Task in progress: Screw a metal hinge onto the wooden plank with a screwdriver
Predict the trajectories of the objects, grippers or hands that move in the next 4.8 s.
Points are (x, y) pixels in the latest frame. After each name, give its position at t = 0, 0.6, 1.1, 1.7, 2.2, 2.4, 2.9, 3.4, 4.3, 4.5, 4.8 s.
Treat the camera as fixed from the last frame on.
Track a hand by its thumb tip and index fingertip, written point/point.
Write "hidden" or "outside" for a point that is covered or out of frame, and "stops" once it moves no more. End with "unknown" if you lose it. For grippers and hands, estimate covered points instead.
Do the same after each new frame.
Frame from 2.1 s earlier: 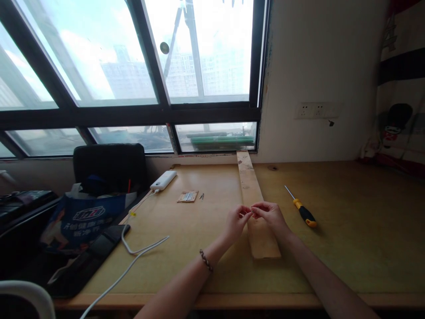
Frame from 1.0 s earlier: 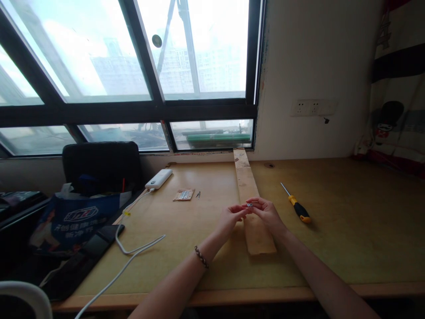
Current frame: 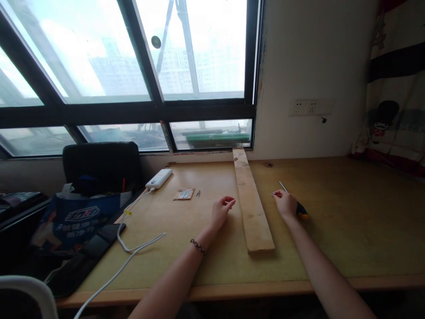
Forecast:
pair of metal screws: (198, 193) (199, 193) (201, 194) (200, 193) (230, 192) (244, 203) (247, 204) (268, 190) hidden hidden hidden
left hand: (234, 200)/(234, 201) (199, 195)/(198, 194) (199, 195)/(199, 196) (199, 196)/(198, 198) (228, 195)/(228, 197) (242, 205)/(243, 207) (247, 206)/(246, 211) stops
right hand: (274, 194)/(274, 194) (274, 198)/(275, 196) (274, 197)/(276, 197) (276, 196)/(277, 192) (253, 199)/(251, 197) (248, 207)/(244, 202) (248, 207)/(244, 206) (267, 192)/(265, 191) (281, 197)/(281, 199) stops

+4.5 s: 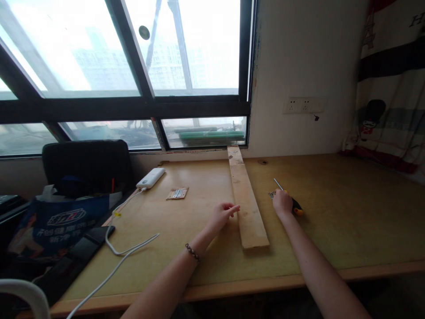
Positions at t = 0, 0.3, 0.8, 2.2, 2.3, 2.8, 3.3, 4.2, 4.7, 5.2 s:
small metal hinge: (178, 193) (178, 193) (178, 193) (178, 193) (178, 193) (178, 193) (180, 190) (223, 187) (234, 187) (229, 187)
small wooden block: (176, 194) (176, 194) (176, 194) (176, 194) (176, 194) (176, 194) (177, 191) (221, 187) (229, 185) (218, 184)
left hand: (240, 206)/(239, 212) (240, 206)/(239, 212) (240, 206)/(239, 212) (231, 202)/(233, 206) (232, 202)/(232, 206) (225, 199)/(223, 207) (188, 194)/(179, 191) (226, 198)/(223, 188) (237, 205)/(233, 190) (226, 193)/(232, 196)
right hand: (275, 195)/(275, 195) (275, 195)/(275, 196) (274, 194)/(275, 195) (270, 187)/(269, 189) (271, 187)/(269, 188) (230, 177)/(230, 180) (246, 188)/(245, 190) (238, 192)/(236, 191) (236, 194)/(239, 193) (231, 191)/(230, 188)

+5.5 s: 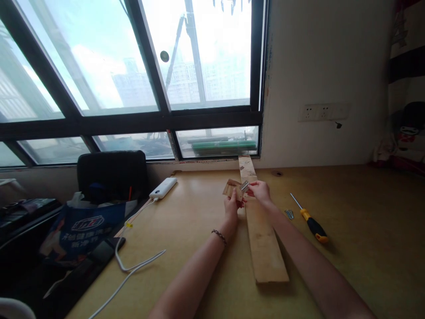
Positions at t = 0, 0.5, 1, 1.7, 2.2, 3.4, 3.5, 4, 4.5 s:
left hand: (237, 189)/(241, 193) (235, 191)/(237, 195) (242, 193)/(241, 194) (244, 194)/(243, 193) stops
right hand: (246, 185)/(249, 185) (253, 183)/(252, 181) (247, 188)/(243, 186) (244, 190)/(243, 190) (244, 190)/(243, 191) (275, 188)/(273, 190) (287, 197)/(284, 199) (294, 209)/(291, 207) (292, 210)/(290, 209)

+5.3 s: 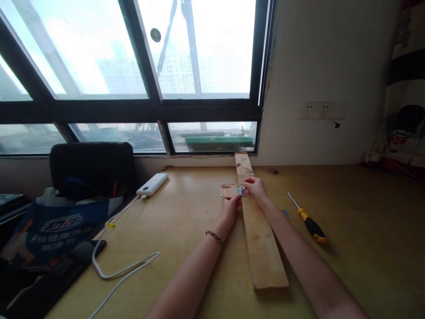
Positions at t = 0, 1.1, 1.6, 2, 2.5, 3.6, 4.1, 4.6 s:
right hand: (243, 183)/(244, 182) (242, 186)/(242, 185) (241, 185)/(241, 185) (240, 184)/(240, 184) (245, 182)/(246, 182) (244, 184)/(245, 184) (247, 198)/(246, 189) (242, 196)/(241, 189)

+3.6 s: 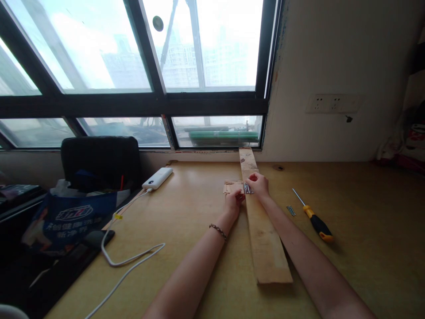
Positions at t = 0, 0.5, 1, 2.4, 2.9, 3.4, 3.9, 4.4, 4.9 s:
right hand: (248, 179)/(249, 180) (251, 193)/(249, 185) (246, 192)/(245, 184) (243, 180)/(243, 178) (243, 181)/(242, 179) (243, 182)/(240, 181) (248, 180)/(247, 173) (298, 208)/(296, 206) (293, 211)/(292, 209)

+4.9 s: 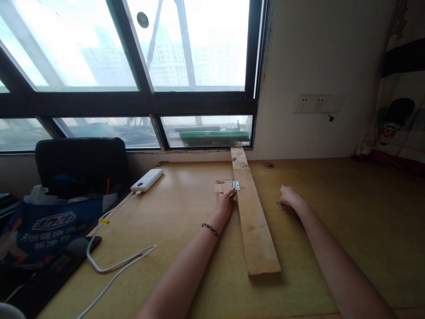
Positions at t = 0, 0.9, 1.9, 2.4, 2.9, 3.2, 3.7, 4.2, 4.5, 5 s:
left hand: (235, 189)/(232, 185) (234, 188)/(231, 185) (235, 188)/(232, 184) (234, 188)/(232, 184) (236, 188)/(233, 182) (236, 187)/(233, 182) (235, 186)/(233, 182) (234, 186)/(233, 183) (231, 185)/(232, 183) (227, 183)/(231, 182)
right hand: (282, 206)/(282, 204) (262, 198)/(258, 195) (240, 176)/(239, 177) (237, 180)/(235, 178) (238, 179)/(238, 179) (238, 179)/(239, 180) (238, 181)/(235, 181) (237, 182)/(236, 179) (233, 188)/(232, 175) (232, 193)/(232, 175)

